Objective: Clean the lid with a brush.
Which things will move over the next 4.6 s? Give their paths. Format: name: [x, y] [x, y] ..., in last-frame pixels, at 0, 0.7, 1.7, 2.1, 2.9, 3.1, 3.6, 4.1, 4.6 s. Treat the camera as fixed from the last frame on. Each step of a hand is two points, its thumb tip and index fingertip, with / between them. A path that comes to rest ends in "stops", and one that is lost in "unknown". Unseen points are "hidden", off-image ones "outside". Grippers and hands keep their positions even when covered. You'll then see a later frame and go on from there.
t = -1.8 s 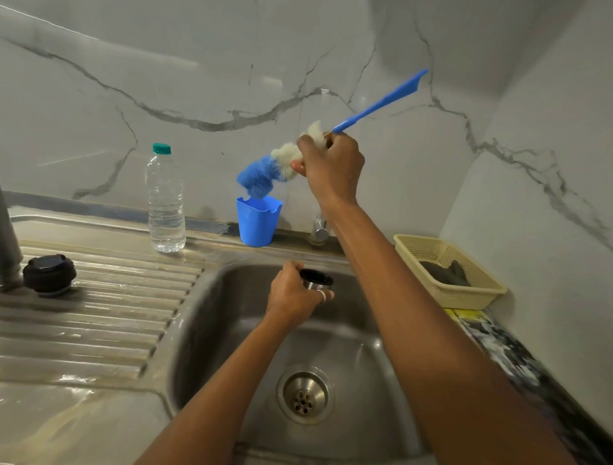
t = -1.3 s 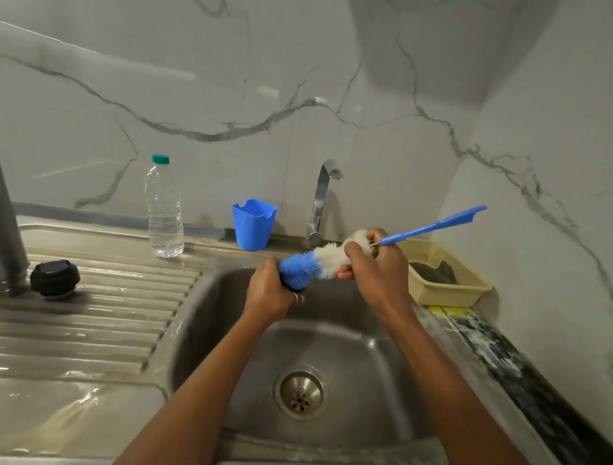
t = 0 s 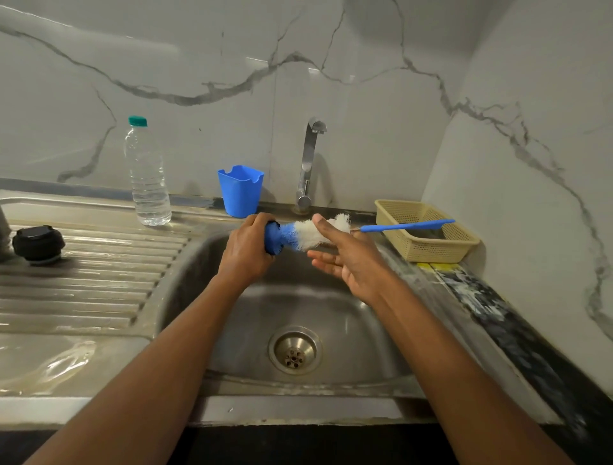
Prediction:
steel cup-shaped lid with black lining: [267, 238] [254, 234] [264, 236] [259, 217] [250, 220] [253, 221] [257, 223] [258, 220] [259, 216]
blue and white bottle brush: [330, 229] [318, 221] [325, 253] [322, 241] [304, 234] [300, 252] [299, 260] [300, 257] [304, 248]
left hand: [275, 252]/[272, 223] [264, 247]/[254, 222] [262, 247]/[267, 222] [268, 227]/[258, 203] [243, 204]/[249, 205] [247, 208]/[251, 211] [252, 207]/[259, 213] [254, 204]/[256, 206] [254, 204]/[256, 209]
right hand: [312, 217]/[318, 229] [372, 214]/[425, 176] [344, 265]/[337, 244] [324, 260]/[321, 223] [320, 248]/[305, 229] [294, 252]/[297, 257] [297, 251]/[296, 262] [295, 244]/[296, 263] [297, 244]/[305, 259]

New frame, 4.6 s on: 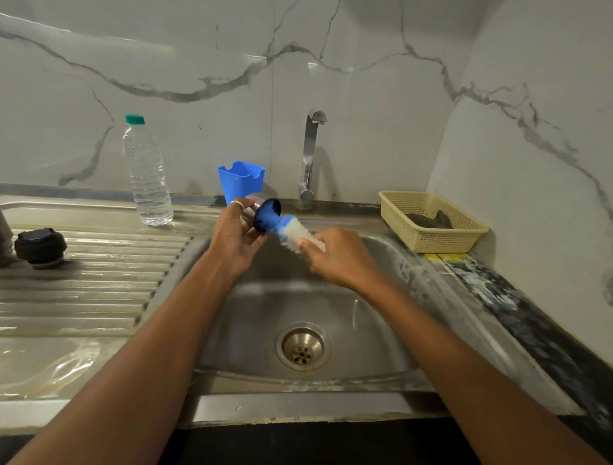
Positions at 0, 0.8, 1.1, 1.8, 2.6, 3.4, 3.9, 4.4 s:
steel cup-shaped lid with black lining: [262, 212] [260, 219] [255, 222] [256, 216] [258, 214] [262, 219] [257, 226] [264, 221]
blue and white bottle brush: [308, 243] [306, 244] [302, 242] [305, 252] [307, 244] [302, 259] [301, 261] [308, 247]
right hand: [301, 239]/[310, 254] [299, 243]/[309, 256] [297, 248]/[311, 242] [294, 241]/[302, 259] [295, 244]/[308, 259] [291, 240]/[291, 261] [293, 245]/[294, 262] [304, 252]/[312, 240]

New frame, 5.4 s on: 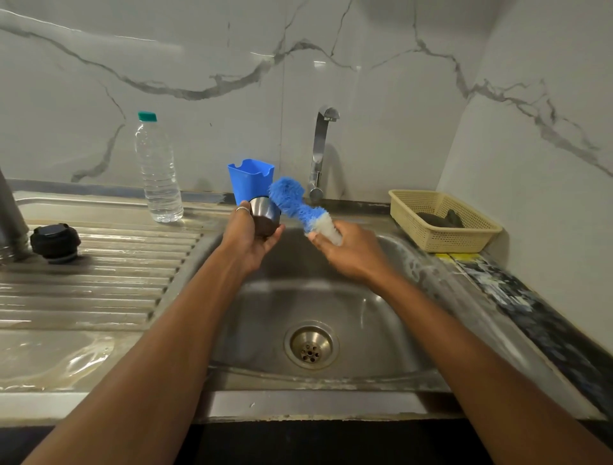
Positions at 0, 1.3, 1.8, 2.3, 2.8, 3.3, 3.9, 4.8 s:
steel cup-shaped lid with black lining: [264, 215] [268, 209] [278, 202] stops
left hand: [248, 203]/[261, 204] [246, 188]/[271, 200] [265, 187]/[286, 192] [266, 190]/[282, 195] [274, 190]/[286, 194] [269, 187]/[286, 194] [268, 190]/[277, 188] [273, 198]/[283, 202]
right hand: [309, 231]/[317, 236] [306, 227]/[312, 239] [313, 223]/[319, 236] [310, 223]/[316, 233] [318, 220]/[322, 230] stops

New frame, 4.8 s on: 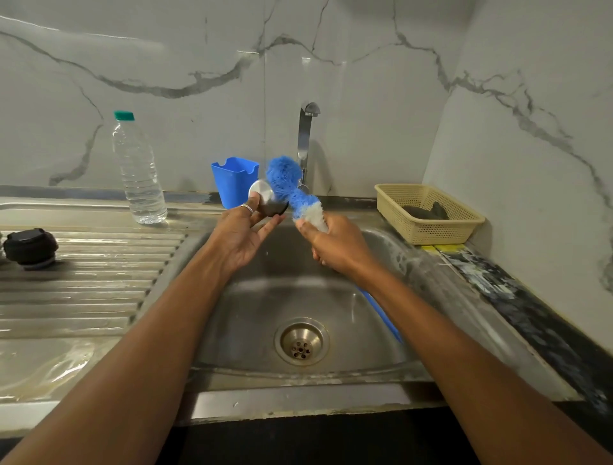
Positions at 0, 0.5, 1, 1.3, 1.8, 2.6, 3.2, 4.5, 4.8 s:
left hand: [257, 195]/[267, 199] [256, 188]/[262, 188] [251, 187]/[254, 186] [253, 187]/[259, 189] [250, 192]/[261, 197] [255, 189]/[263, 191] [255, 192]/[265, 193] [244, 187]/[257, 189] [246, 188]/[261, 186]

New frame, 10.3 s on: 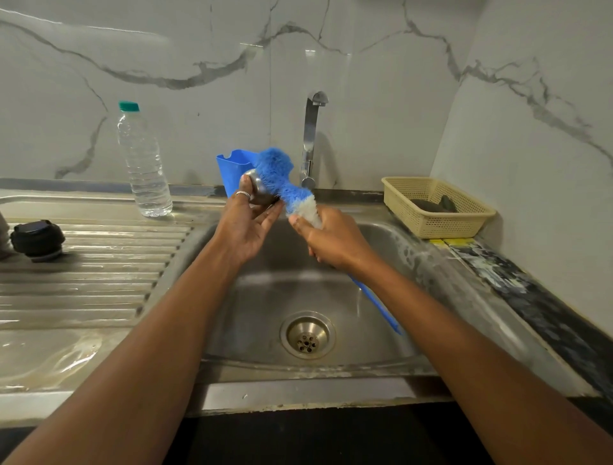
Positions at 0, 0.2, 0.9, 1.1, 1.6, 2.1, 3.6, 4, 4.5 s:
steel cup-shaped lid with black lining: [260, 187] [263, 186] [260, 192] [266, 185] [262, 190] [259, 195] [258, 190] [256, 195] [251, 205]
blue and white bottle brush: [308, 212] [308, 212] [306, 215] [318, 209] [309, 212] [302, 222] [307, 214] [308, 213] [320, 218]
right hand: [293, 211]/[299, 226] [292, 213]/[298, 224] [290, 217]/[298, 229] [300, 210]/[307, 222] [295, 212]/[303, 231] [285, 225]/[296, 240] [292, 216]/[299, 213] [292, 215]/[301, 213] [303, 228]/[315, 221]

